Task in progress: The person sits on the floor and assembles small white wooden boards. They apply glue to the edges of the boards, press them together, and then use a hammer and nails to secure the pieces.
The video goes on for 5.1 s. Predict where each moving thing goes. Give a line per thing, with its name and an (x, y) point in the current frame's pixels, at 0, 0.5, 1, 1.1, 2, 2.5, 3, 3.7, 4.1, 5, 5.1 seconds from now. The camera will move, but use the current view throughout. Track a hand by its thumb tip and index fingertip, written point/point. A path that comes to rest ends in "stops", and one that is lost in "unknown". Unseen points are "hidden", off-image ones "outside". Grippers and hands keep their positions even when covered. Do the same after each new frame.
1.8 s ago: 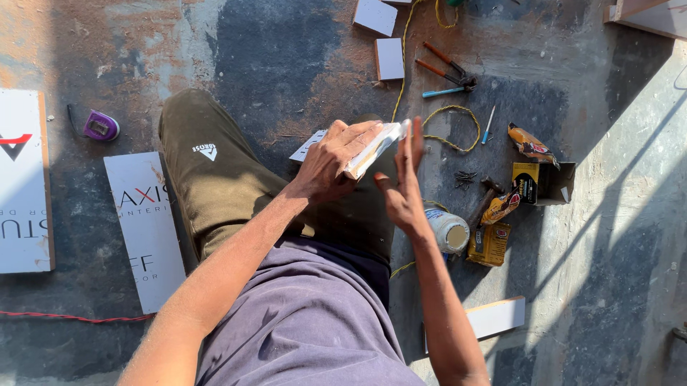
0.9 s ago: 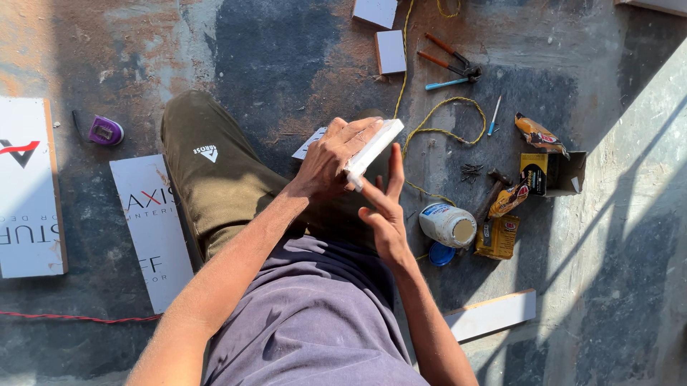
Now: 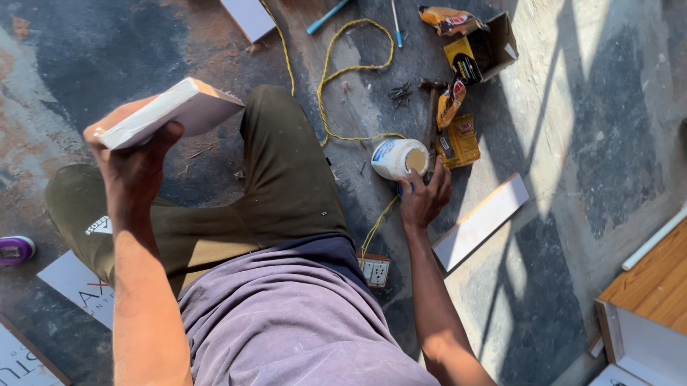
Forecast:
short white board with red and black logo: (177, 113) (213, 101) (232, 90) (238, 85) (236, 98) (243, 100) (240, 113) (216, 126) (225, 122) (160, 132) (142, 128)
long white board with AXIS lettering: (81, 284) (81, 284) (81, 284) (81, 284) (81, 284) (81, 284) (81, 284) (81, 284) (81, 284) (115, 293) (126, 293)
left hand: (180, 125)/(163, 101) (225, 113)/(209, 86) (237, 101)/(223, 70) (241, 104)/(234, 78) (237, 111)/(230, 85) (236, 107)/(233, 87) (249, 128)/(235, 86) (248, 161)/(239, 134) (249, 139)/(244, 140) (169, 274)/(108, 291) (188, 271)/(122, 286)
right hand: (400, 183)/(410, 171) (322, 132)/(298, 96) (310, 112)/(255, 74) (270, 114)/(259, 48) (318, 79)/(279, 47) (255, 157)/(205, 128) (255, 153)/(321, 69) (235, 163)/(300, 73) (245, 162)/(287, 79) (159, 179)/(245, 66) (141, 159)/(224, 52)

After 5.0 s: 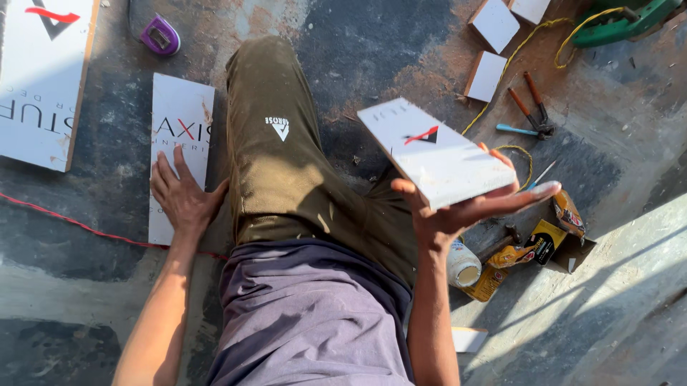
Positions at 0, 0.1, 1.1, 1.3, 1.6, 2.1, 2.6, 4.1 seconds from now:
short white board with red and black logo: (435, 153) (427, 138) (425, 153) (412, 147) (413, 158) (402, 186) (410, 183) (390, 164)
long white board with AXIS lettering: (179, 155) (181, 159) (182, 155) (172, 154) (174, 152) (97, 137) (200, 99) (522, 81)
left hand: (227, 178)/(174, 147) (236, 187)/(182, 151) (129, 164)/(157, 155) (133, 167)/(161, 151) (147, 147)/(136, 159) (30, 86)/(77, 135) (304, 45)/(198, 73) (613, 16)/outside
right hand: (400, 184)/(552, 192) (402, 156)/(556, 175) (411, 167)/(533, 163) (424, 174)/(506, 133) (426, 180)/(488, 136) (417, 213)/(479, 147) (410, 196)/(460, 141) (477, 170)/(447, 147)

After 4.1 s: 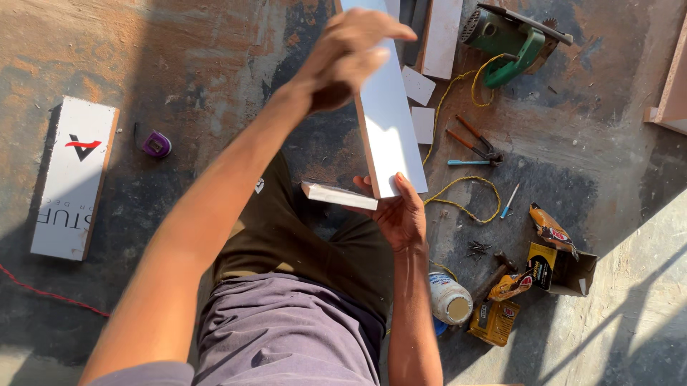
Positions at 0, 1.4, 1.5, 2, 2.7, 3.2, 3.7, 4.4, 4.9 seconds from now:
short white board with red and black logo: (338, 194) (351, 210) (337, 185) (342, 139) (339, 156) (371, 171) (356, 154) (363, 130) (369, 150)
long white board with AXIS lettering: (384, 107) (425, 145) (431, 138) (470, 136) (391, 98) (133, 74) (154, 79) (233, 80) (249, 78)
left hand: (390, 57)/(414, 38) (355, 220)/(346, 196) (345, 198)/(328, 175) (350, 163)/(321, 132) (325, 173)/(300, 105) (181, 64)/(208, 70) (228, 102)/(258, 94) (257, 100)/(270, 95) (296, 108)/(302, 101)
right hand: (400, 180)/(379, 173) (461, 180)/(457, 175) (471, 174)/(465, 171) (515, 194)/(512, 186) (465, 143)/(452, 125) (361, 201)/(374, 183) (348, 189)/(376, 135) (335, 179)/(385, 97) (347, 171)/(390, 92)

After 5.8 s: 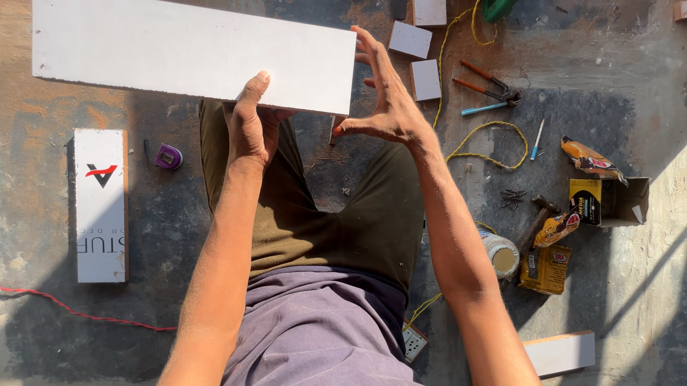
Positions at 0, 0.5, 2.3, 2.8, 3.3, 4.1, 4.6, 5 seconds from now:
short white board with red and black logo: (335, 129) (325, 126) (353, 104) stops
long white board with AXIS lettering: (193, 54) (213, 53) (281, 100) (322, 94) (393, 83) (260, 48) (256, 27) (239, 36)
small metal nail: hidden hidden hidden hidden hidden (438, 150) (399, 53) (374, 47)
left hand: (263, 80)/(273, 74) (269, 78)/(277, 66) (313, 90)/(314, 59) unknown
right hand: (335, 138)/(359, 32) (341, 129)/(354, 31) (366, 139)/(413, 83) (517, 230)/(508, 227) (528, 184)/(551, 189) (443, 161)/(469, 153) (402, 63)/(431, 36) (492, 105)/(510, 95)

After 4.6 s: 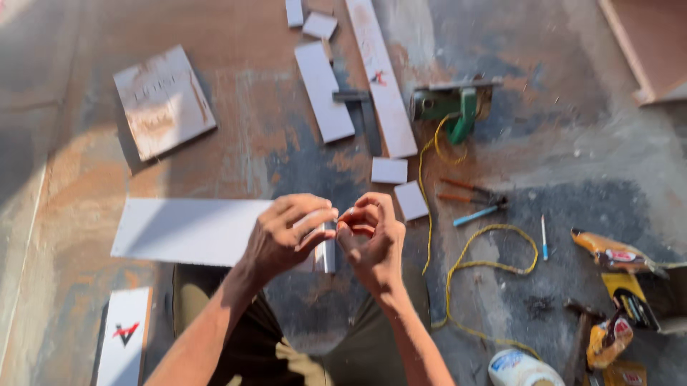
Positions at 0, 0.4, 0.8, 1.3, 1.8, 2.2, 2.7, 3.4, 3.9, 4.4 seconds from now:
short white board with red and black logo: (327, 252) (327, 252) (327, 252) (327, 252) (327, 252) (327, 252) (327, 252) (363, 238) (357, 241) (333, 254)
long white board with AXIS lettering: (215, 232) (211, 232) (193, 247) (187, 235) (185, 239) (190, 235) (219, 228) (159, 246) (186, 229) (203, 244)
hammer with wooden handle: (581, 338) (581, 338) (581, 338) (563, 346) (610, 317) (496, 359) (322, 236) (360, 186) (340, 172) (313, 171)
small metal nail: (336, 219) (322, 212) (301, 215) (302, 198) (301, 200) (307, 199) hidden hidden hidden (169, 263)
left hand: (330, 232)/(327, 214) (309, 219)/(319, 212) (294, 216)/(302, 208) (285, 204)/(298, 194) (285, 201)/(296, 202) (293, 202)/(300, 203) (286, 218)/(286, 211) (223, 250)/(224, 229) (204, 227)/(202, 212) (171, 250)/(177, 264)
right hand: (341, 225)/(358, 202) (437, 239)/(450, 228) (535, 320)/(544, 329) (564, 356)/(575, 363) (625, 334)/(644, 333) (539, 366)/(570, 318) (389, 266)/(388, 263) (381, 257)/(382, 248) (368, 233)/(364, 221) (341, 212)/(335, 213)

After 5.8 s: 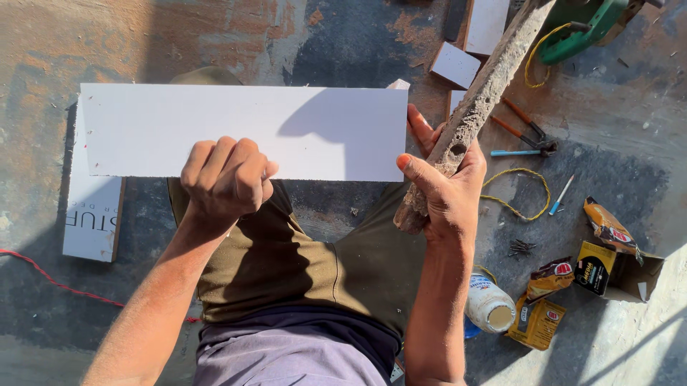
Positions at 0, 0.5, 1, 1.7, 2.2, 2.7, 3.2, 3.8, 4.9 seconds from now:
long white board with AXIS lettering: (245, 132) (254, 125) (242, 126) (240, 114) (262, 110) (257, 113) stops
hammer with wooden handle: (483, 99) (451, 135) (483, 108) (483, 108) (483, 108) (483, 108) (483, 108) (476, 144) (594, 125)
small metal nail: hidden hidden hidden hidden (395, 76) (406, 86) (406, 90) (406, 92) hidden
left hand: (261, 141)/(259, 153) (298, 44)/(288, 36) (301, 52)/(291, 48) (300, 42)/(290, 26) (387, 72)/(382, 69) (401, 87)/(410, 82) (402, 89)/(406, 86) (403, 88)/(406, 89) (399, 91)/(398, 97)
right hand: (400, 157)/(434, 141) (421, 159)/(426, 159) (376, 150)/(414, 79) (374, 193)/(407, 69) (382, 178)/(414, 76) (383, 181)/(417, 74) (416, 155)/(457, 92) (445, 182)/(456, 172) (484, 211)/(516, 154)

